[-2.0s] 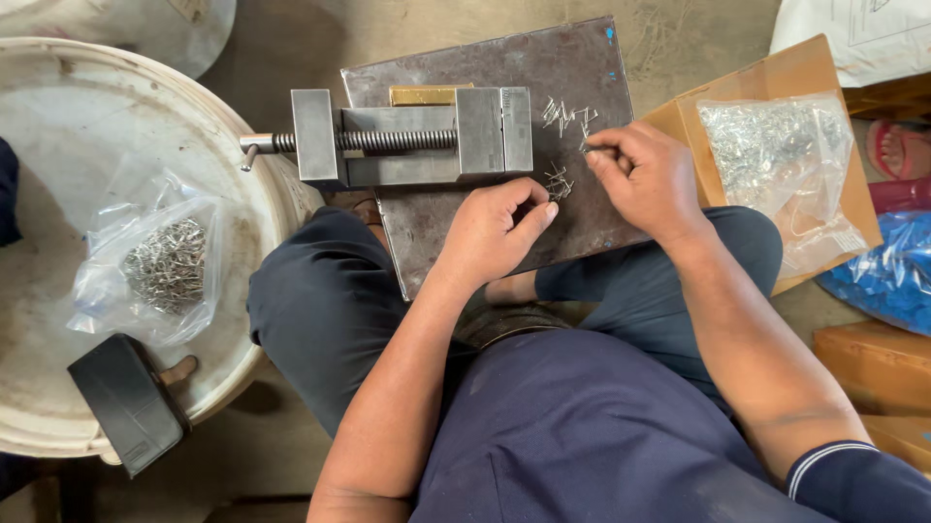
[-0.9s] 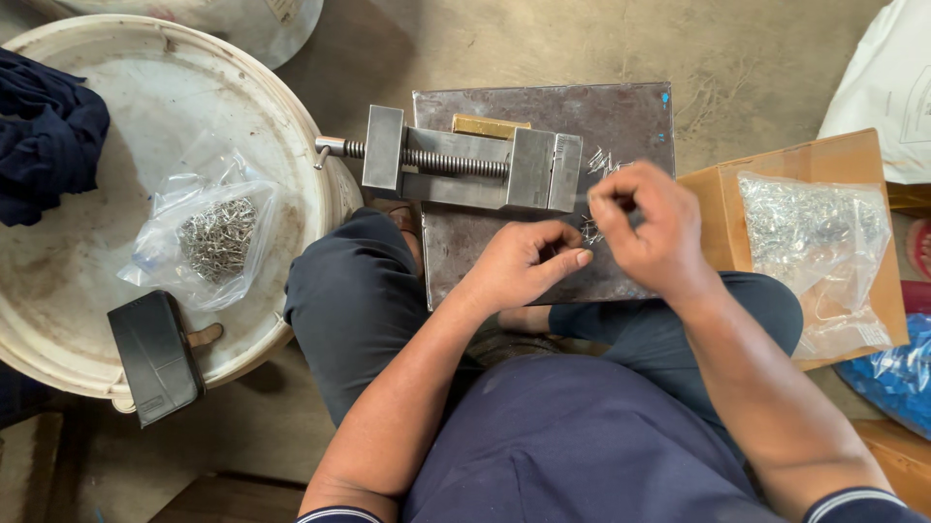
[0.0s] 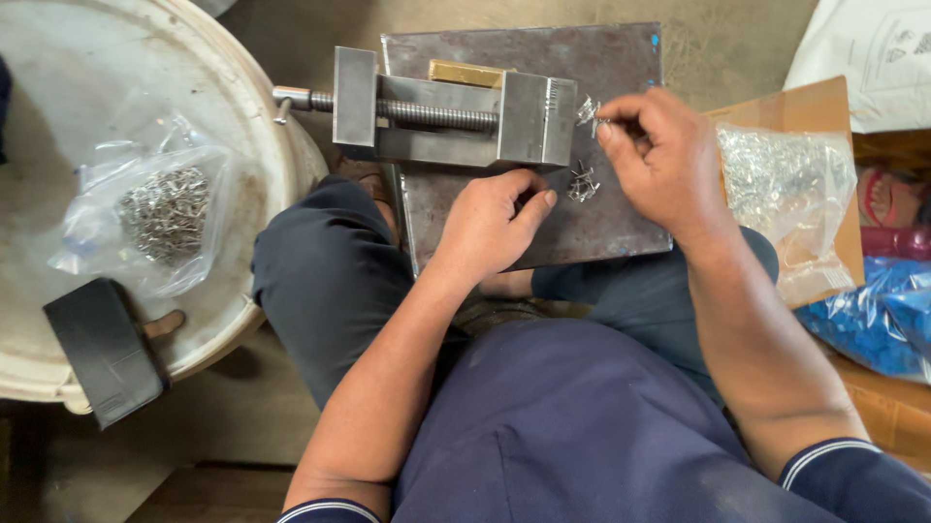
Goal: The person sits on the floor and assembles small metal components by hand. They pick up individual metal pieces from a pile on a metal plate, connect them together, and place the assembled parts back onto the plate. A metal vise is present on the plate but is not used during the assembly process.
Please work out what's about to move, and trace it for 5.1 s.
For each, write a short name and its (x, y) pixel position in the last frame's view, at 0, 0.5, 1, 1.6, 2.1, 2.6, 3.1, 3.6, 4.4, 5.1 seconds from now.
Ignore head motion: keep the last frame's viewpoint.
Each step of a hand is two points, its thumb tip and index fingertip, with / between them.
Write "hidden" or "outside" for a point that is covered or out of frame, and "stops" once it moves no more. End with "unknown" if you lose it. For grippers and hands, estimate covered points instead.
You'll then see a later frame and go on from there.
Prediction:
small metal pin: hidden (587, 179) (585, 190) (567, 198) (566, 195) (573, 185) (553, 101) (551, 100) hidden hidden
small metal pin: hidden hidden hidden hidden hidden hidden hidden hidden (566, 202) (553, 115)
left hand: (551, 199)/(542, 197) (555, 204)/(551, 197) (558, 208)/(552, 183) (570, 216)/(568, 186) (562, 202)/(556, 197) (565, 199)/(561, 192) (563, 200)/(562, 201) (565, 203)/(564, 200) (573, 210)/(572, 211) (576, 206)/(572, 193)
right hand: (606, 131)/(608, 117) (593, 186)/(600, 180) (592, 186)/(594, 187) (578, 190)/(577, 193) (584, 191)/(579, 180) (586, 183)/(588, 175) (563, 99)/(569, 94) (568, 109)/(565, 94) (575, 207)/(576, 194) (571, 117)/(574, 110)

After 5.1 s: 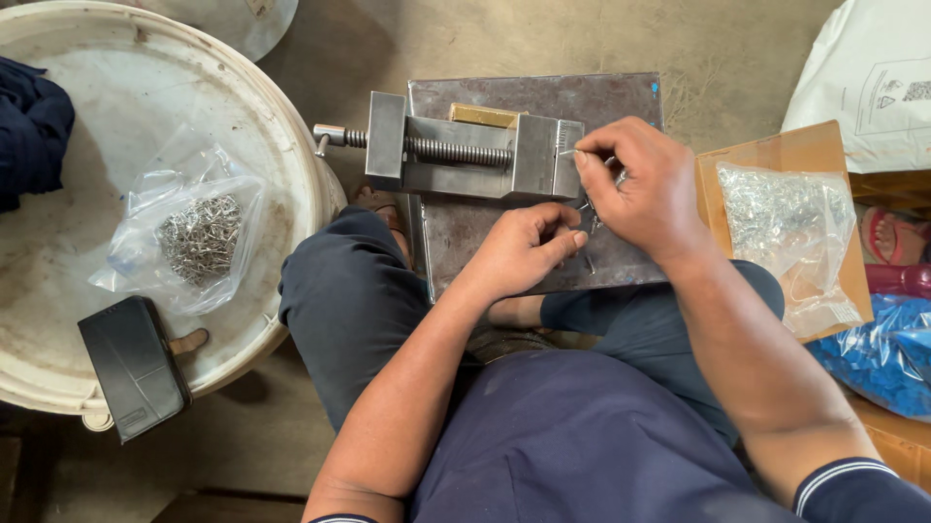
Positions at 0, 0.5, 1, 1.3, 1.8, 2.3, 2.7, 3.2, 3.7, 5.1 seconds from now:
small metal pin: (589, 264) (589, 264) (589, 264) (589, 264) (600, 283) (588, 245) (583, 217) (563, 163) hidden hidden
left hand: (587, 236)/(583, 224) (592, 234)/(589, 237) (576, 226)/(571, 226) (574, 230)/(569, 225) (576, 234)/(569, 228) (585, 253)/(585, 247) (577, 228)/(579, 250) (592, 240)/(586, 243) (577, 231)/(567, 231) (585, 249)/(585, 243)
right hand: (583, 155)/(586, 149) (573, 154)/(576, 147) (602, 250)/(605, 239) (598, 290)/(603, 277) (600, 297)/(604, 291) (605, 241)/(601, 242) (587, 232)/(595, 223) (574, 162)/(581, 161) (603, 190)/(605, 179) (608, 237)/(605, 239)

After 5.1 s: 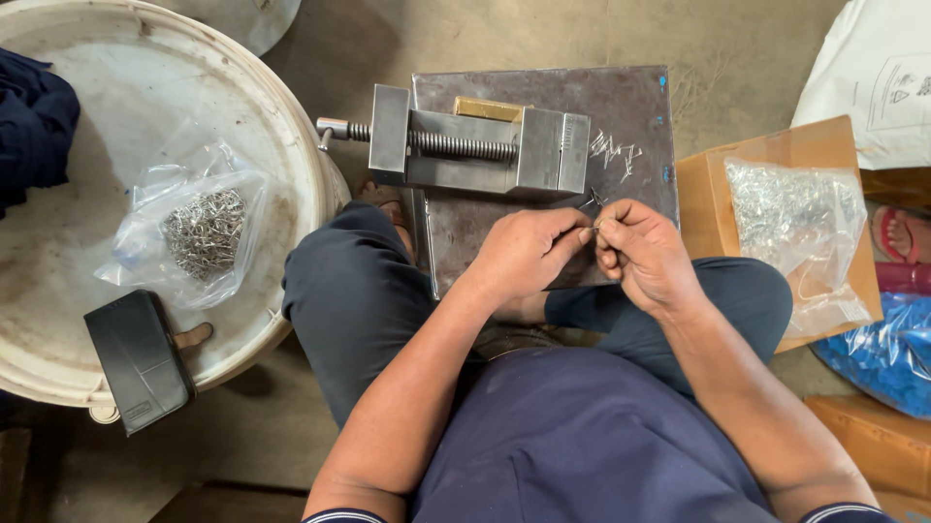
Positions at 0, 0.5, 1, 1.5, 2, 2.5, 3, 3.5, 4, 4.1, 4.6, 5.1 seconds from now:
small metal pin: (594, 228) (589, 210) (571, 148) hidden hidden hidden hidden hidden hidden hidden hidden hidden
small metal pin: hidden hidden hidden hidden (606, 221) (606, 222) (592, 222) (588, 163) (569, 162) (563, 167) hidden hidden
right hand: (609, 224)/(606, 226) (599, 212)/(600, 200) (579, 147)/(583, 140) (609, 163)/(610, 146) (617, 231)/(622, 220) (617, 224)/(616, 221) (600, 224)/(599, 221) (600, 163)/(609, 157) (577, 161)/(583, 154) (576, 165)/(577, 157) (614, 243)/(615, 233) (588, 256)/(596, 246)

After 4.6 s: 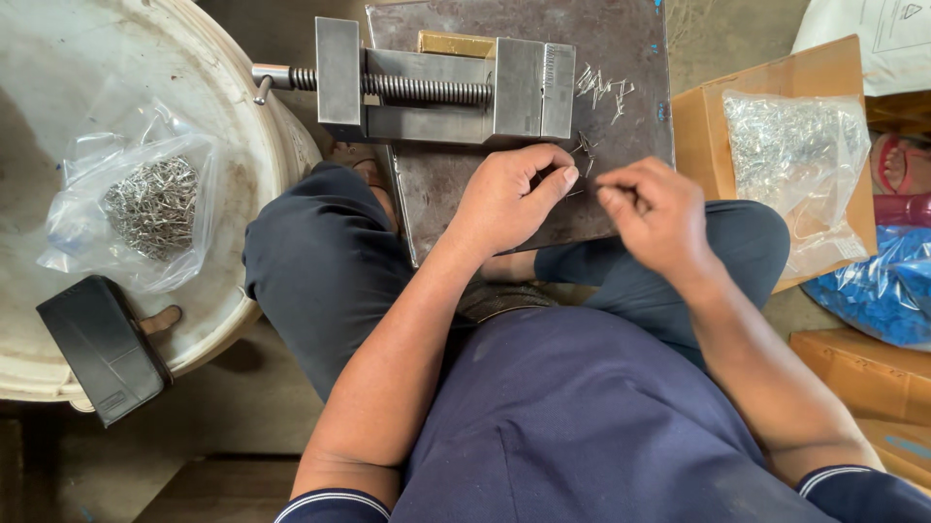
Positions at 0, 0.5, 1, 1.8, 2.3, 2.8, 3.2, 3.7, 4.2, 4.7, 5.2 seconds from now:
small metal pin: hidden hidden (587, 169) (578, 176) (573, 84) (558, 84) stops
left hand: (573, 175)/(569, 172) (573, 171)/(571, 168) (580, 178)/(577, 177) (575, 167)/(569, 192) (593, 181)/(582, 191) (605, 184)/(589, 188) (606, 187)/(591, 189) stops
right hand: (604, 192)/(606, 180) (576, 207)/(585, 196) (608, 159)/(602, 163) (582, 183)/(590, 167) (587, 81)/(592, 77) (577, 81)/(581, 76) (571, 82)/(576, 77) (573, 79)/(576, 75) (573, 77)/(578, 75) (573, 77)/(579, 74) (566, 85)/(567, 69)

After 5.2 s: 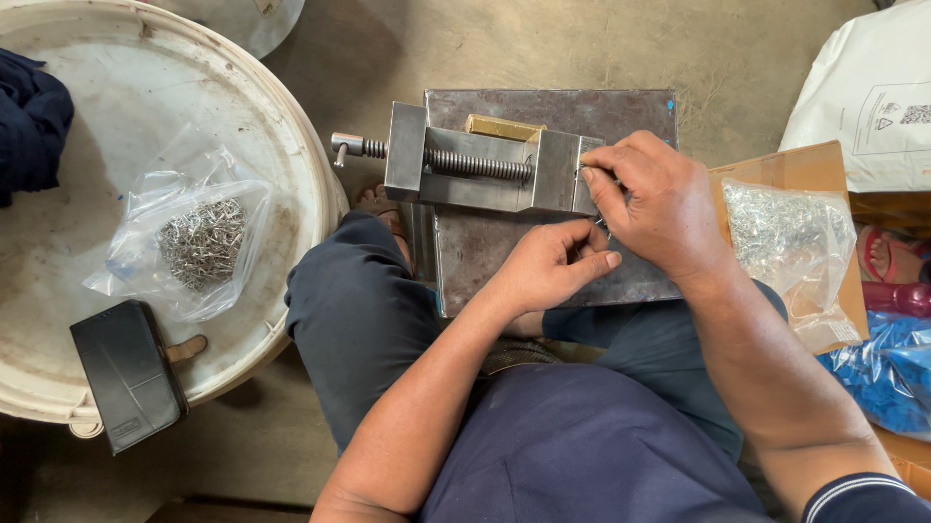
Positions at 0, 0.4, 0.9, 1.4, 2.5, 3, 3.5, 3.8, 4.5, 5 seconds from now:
small metal pin: hidden hidden (614, 240) (610, 245) (590, 181) (586, 172) (588, 173) (587, 171) (580, 190) hidden
left hand: (621, 262)/(606, 262) (602, 253)/(587, 258) (594, 253)/(584, 259) (601, 255)/(590, 254) (604, 259)/(590, 252) (608, 264)/(596, 255) (610, 265)/(597, 252) (610, 265)/(597, 256) (610, 265)/(595, 254) (584, 240)/(574, 234)
right hand: (587, 172)/(588, 159) (634, 194)/(639, 189) (628, 242)/(632, 229) (618, 236)/(627, 235) (601, 179)/(606, 174) (598, 171)/(604, 167) (600, 169)/(605, 169) (599, 168)/(604, 165) (591, 188)/(592, 180) (630, 230)/(631, 219)

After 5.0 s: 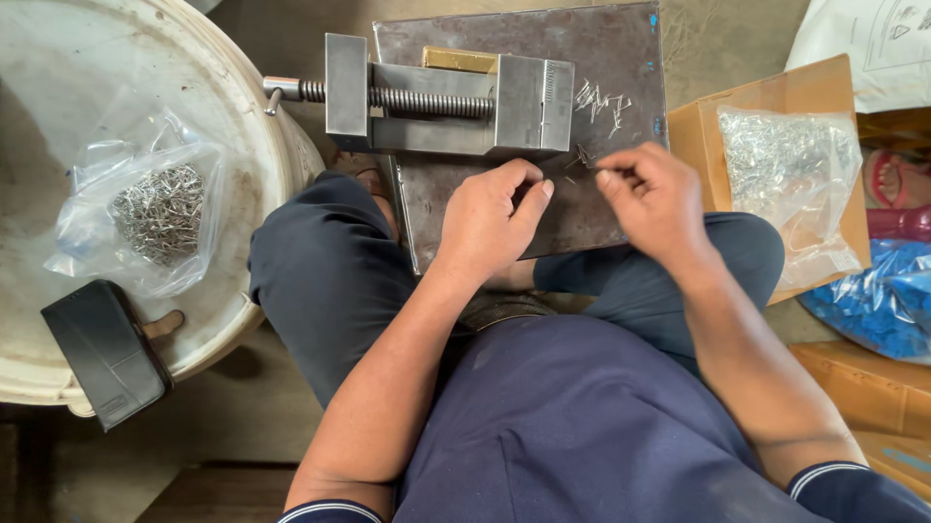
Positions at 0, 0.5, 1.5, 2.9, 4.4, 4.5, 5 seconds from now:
small metal pin: hidden hidden hidden (549, 175) (559, 190) (562, 191) (553, 117)
left hand: (547, 187)/(538, 181) (558, 193)/(550, 182) (561, 203)/(557, 206) (525, 164)/(520, 170) (559, 204)/(558, 214) (559, 201)/(560, 211) (562, 185)/(556, 181)
right hand: (600, 174)/(601, 162) (576, 186)/(583, 181) (576, 194)/(574, 184) (560, 189)/(566, 176) (570, 194)/(569, 182) (569, 191)/(571, 182) (564, 118)/(566, 110)

